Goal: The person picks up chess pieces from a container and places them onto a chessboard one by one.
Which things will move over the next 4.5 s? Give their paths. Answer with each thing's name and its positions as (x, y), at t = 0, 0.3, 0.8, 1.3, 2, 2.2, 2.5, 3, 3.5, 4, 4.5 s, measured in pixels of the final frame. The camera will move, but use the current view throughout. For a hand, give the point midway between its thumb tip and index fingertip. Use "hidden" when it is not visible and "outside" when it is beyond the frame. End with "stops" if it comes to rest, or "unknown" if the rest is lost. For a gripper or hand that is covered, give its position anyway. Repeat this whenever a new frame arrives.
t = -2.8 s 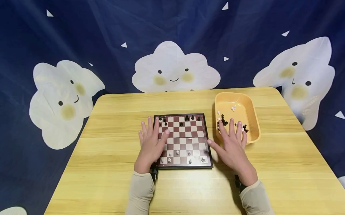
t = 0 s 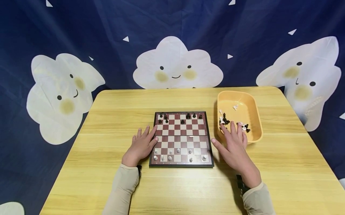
right hand: (217, 133) (217, 133) (218, 133) (224, 129) (229, 111) (228, 109) (228, 111) (227, 110) (228, 111) stops

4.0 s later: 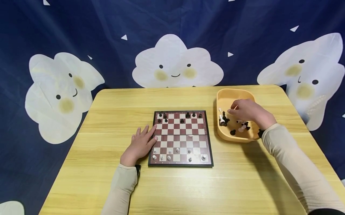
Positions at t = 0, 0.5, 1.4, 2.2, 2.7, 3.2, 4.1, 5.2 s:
right hand: (230, 111) (228, 113) (230, 118) (234, 133) (235, 133) (233, 121) (225, 115) (225, 110)

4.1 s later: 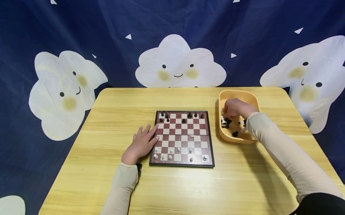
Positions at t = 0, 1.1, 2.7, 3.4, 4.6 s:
tall black chess piece: (226, 118) (230, 115) (233, 118) (231, 116) hidden
right hand: (227, 116) (228, 110) (231, 114) (237, 120) (226, 126)

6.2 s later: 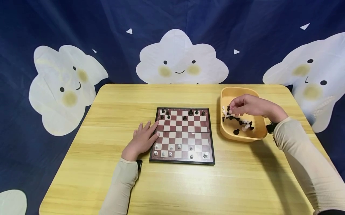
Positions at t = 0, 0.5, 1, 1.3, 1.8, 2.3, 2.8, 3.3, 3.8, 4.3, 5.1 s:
black chess bishop: (236, 132) (236, 132) (236, 132) (236, 132) (236, 132) (236, 132) (236, 132) (236, 132) (235, 132) (233, 124) (233, 119)
right hand: (230, 112) (233, 112) (233, 112) (234, 112) (242, 122) (235, 125) (235, 131) (237, 132) (240, 130) (237, 124) (236, 118)

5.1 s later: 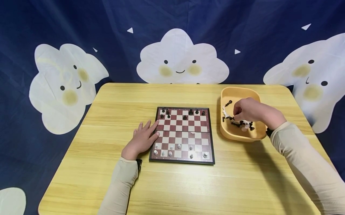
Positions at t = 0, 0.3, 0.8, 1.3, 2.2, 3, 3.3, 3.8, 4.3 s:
black chess bishop: (233, 119) (231, 118) (231, 118) (230, 118) (228, 117) (227, 117) (225, 116) (222, 115) (217, 115)
right hand: (236, 118) (234, 117) (234, 116) (233, 116) (231, 116) (229, 116) (227, 115) (224, 114) (219, 115)

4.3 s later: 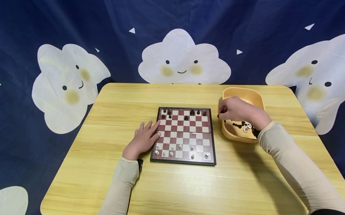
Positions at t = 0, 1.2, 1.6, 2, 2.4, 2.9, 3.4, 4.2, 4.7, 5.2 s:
black chess bishop: (219, 116) (205, 114) (199, 113) (193, 112) (190, 113) (185, 113) (182, 112) (175, 113) stops
right hand: (220, 115) (207, 114) (199, 113) (194, 113) (189, 113) (185, 114) (182, 112) (174, 113) stops

